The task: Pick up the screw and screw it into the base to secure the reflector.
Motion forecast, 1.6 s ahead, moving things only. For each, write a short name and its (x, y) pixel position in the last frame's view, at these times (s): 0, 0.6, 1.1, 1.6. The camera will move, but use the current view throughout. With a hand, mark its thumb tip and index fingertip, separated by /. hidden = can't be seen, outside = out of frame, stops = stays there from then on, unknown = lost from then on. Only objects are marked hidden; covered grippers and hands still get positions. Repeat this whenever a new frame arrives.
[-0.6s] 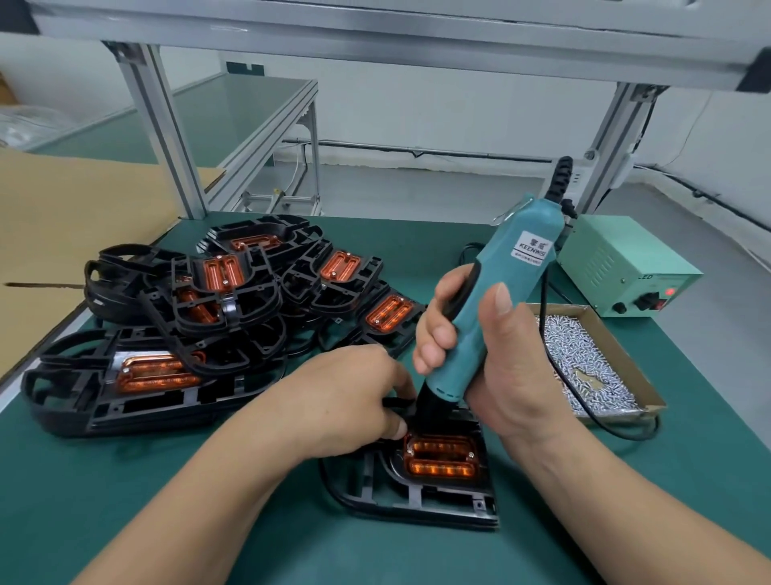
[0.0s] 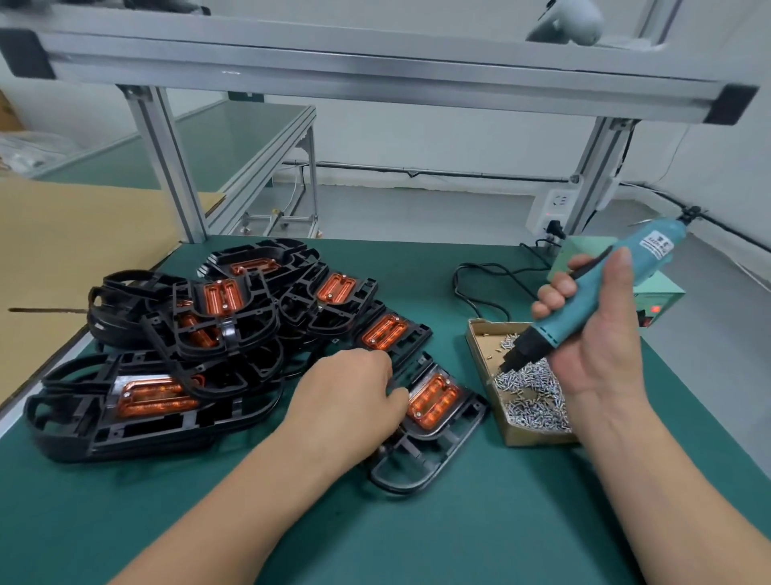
teal electric screwdriver: (596, 293) (590, 312) (592, 346) (577, 356)
left hand: (399, 382)/(382, 388) (393, 367)/(380, 368) (359, 377)/(386, 367) (380, 382)/(404, 368)
right hand: (615, 248)/(572, 265) (591, 267)/(565, 285) (560, 321)/(559, 314) (550, 351)/(552, 314)

